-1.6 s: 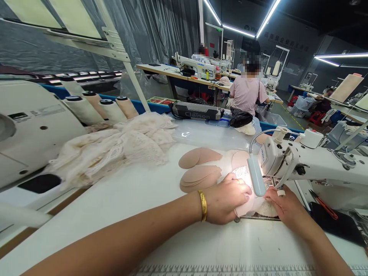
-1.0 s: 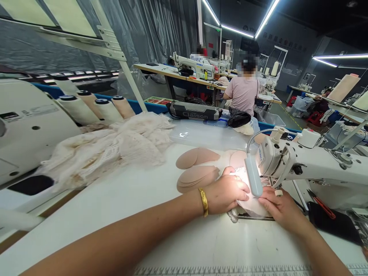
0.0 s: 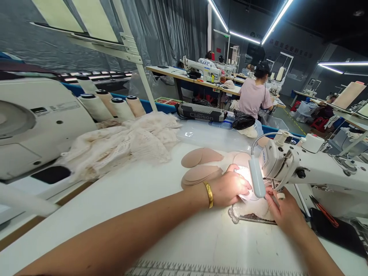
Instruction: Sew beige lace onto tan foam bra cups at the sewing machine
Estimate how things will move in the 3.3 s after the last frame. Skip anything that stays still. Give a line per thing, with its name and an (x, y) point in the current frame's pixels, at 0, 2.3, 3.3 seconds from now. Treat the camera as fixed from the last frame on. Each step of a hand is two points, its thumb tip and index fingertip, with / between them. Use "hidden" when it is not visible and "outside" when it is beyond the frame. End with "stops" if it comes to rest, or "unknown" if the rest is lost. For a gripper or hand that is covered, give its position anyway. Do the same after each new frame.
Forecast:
lace-covered bra cup: (247, 188) hidden (239, 178)
right hand: (268, 196)/(264, 196) (262, 200)/(255, 197) (262, 200)/(258, 201)

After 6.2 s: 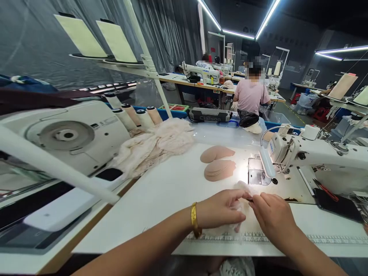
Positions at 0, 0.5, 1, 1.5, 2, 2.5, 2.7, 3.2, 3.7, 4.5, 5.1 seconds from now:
black thread snips: (251, 199) (292, 186) stops
beige lace piece: (240, 205) (247, 190) (253, 197) (245, 208) (240, 210) (244, 209) (246, 218) (243, 231) (249, 193) (235, 177) (242, 167)
beige lace piece: (217, 228) (186, 181) stops
tan foam bra cup: hidden hidden hidden hidden hidden (220, 170) (242, 194) (252, 212) (248, 189) (252, 183) (253, 174)
left hand: (243, 219)/(250, 207) (242, 190)/(242, 183) (246, 199)/(249, 207) (244, 203)/(244, 192) (233, 180)/(234, 179) (215, 160)/(220, 163) (232, 184)/(228, 186) (249, 220)/(247, 213) (244, 193)/(247, 189) (255, 190)/(251, 193) (258, 185)/(255, 185)
right hand: (256, 201)/(258, 209) (273, 203)/(268, 197) (260, 188)/(248, 190) (256, 202)/(251, 191) (251, 197)/(255, 202) (253, 188)/(254, 195) (259, 183)/(255, 194) (262, 198)/(261, 202) (259, 192)/(253, 199) (269, 190)/(259, 188) (269, 188)/(262, 187)

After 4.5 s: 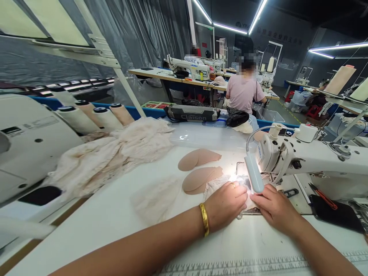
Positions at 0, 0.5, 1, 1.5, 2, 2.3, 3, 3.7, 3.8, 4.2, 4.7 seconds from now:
beige lace piece: (221, 188) (231, 174) (236, 170) (244, 172) (229, 217) (219, 216) (216, 208) (247, 251) (247, 238) (255, 228) (255, 225)
tan foam bra cup: (241, 193) (244, 182) (244, 177) (245, 176) (238, 221) (233, 235) (241, 221) (253, 227) (250, 217) (255, 206) (255, 202)
left hand: (245, 202)/(240, 206) (249, 195)/(246, 194) (249, 190)/(247, 190) unknown
right hand: (261, 202)/(250, 200) (261, 198)/(254, 197) (263, 198)/(252, 195) (261, 197)/(255, 197) (244, 226)/(251, 200) (245, 232)/(243, 208) (247, 220)/(254, 191) (259, 208)/(253, 213) (260, 198)/(254, 204) (267, 198)/(256, 202) (268, 197)/(259, 199)

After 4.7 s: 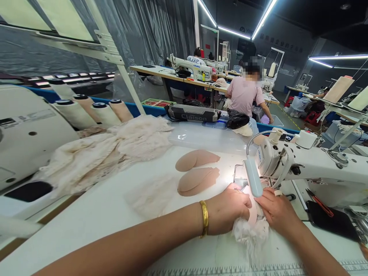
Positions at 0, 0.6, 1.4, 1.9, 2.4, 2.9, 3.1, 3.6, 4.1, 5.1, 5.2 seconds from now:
beige lace piece: (252, 231) (249, 216) (250, 208) (244, 199) (253, 207) (250, 203) (247, 195) (247, 193) (248, 194) (236, 172) (236, 173)
tan foam bra cup: (252, 207) (248, 192) (245, 185) (244, 186) (247, 195) (246, 191) (245, 187) (245, 185) (245, 185) (243, 182) (244, 182)
left hand: (234, 219)/(245, 227) (237, 208)/(237, 210) (235, 199)/(240, 203) (242, 216)/(236, 198) (233, 209)/(238, 209) (233, 196)/(239, 202) (233, 195)/(238, 201) (235, 194)/(240, 200) (235, 195)/(240, 202) (243, 210)/(237, 213) (244, 209)/(238, 211)
right hand: (266, 202)/(256, 204) (267, 202)/(259, 208) (271, 193)/(262, 190) (256, 207)/(251, 206) (275, 197)/(269, 204) (260, 198)/(253, 195) (261, 197)/(254, 193) (268, 194)/(264, 193) (269, 192)/(265, 191) (260, 208)/(252, 208) (261, 205)/(253, 207)

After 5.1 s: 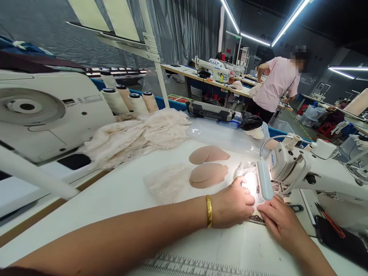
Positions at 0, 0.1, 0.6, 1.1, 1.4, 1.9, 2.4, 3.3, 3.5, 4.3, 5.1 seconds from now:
beige lace piece: (167, 184) (167, 184) (167, 184) (153, 201) (185, 245) (223, 274) (216, 275) (227, 244) (226, 261) (232, 205) (227, 187)
tan foam bra cup: (251, 183) (251, 184) (249, 173) stops
tan foam bra cup: hidden hidden hidden hidden hidden hidden hidden (218, 157) (231, 216) (238, 203) (246, 203)
left hand: (248, 212)/(242, 214) (249, 211)/(242, 212) (252, 202)/(249, 200) (182, 193)/(179, 185) (200, 217)/(202, 221) (234, 223)/(231, 213) (234, 226)/(218, 225) (211, 155)/(210, 158) (233, 201)/(220, 207) (228, 210)/(221, 213) (242, 208)/(236, 214)
right hand: (265, 213)/(257, 212) (266, 211)/(258, 211) (266, 203)/(260, 201) (263, 213)/(257, 209) (236, 232)/(227, 219) (245, 224)/(241, 228) (253, 221)/(248, 232) (250, 202)/(246, 213) (257, 201)/(247, 208) (256, 213)/(244, 215) (264, 213)/(251, 214)

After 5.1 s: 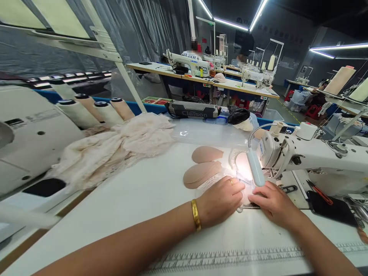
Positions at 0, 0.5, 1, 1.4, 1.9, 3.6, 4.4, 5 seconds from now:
beige lace piece: (221, 182) (223, 182) (223, 182) (222, 176) (224, 174) (250, 213) (224, 206) (227, 207)
tan foam bra cup: (243, 193) (246, 193) (246, 192) (246, 184) (247, 181) (239, 210) (243, 220) (243, 222)
left hand: (240, 199)/(235, 205) (243, 202)/(242, 202) (244, 201)/(245, 202) (248, 191)/(247, 192) (249, 188)/(245, 192) unknown
right hand: (261, 198)/(249, 201) (262, 201)/(252, 206) (262, 201)/(253, 203) (262, 194)/(255, 195) (263, 194)/(253, 193) (245, 227)/(254, 198) (249, 221)/(263, 194) (249, 224)/(260, 198)

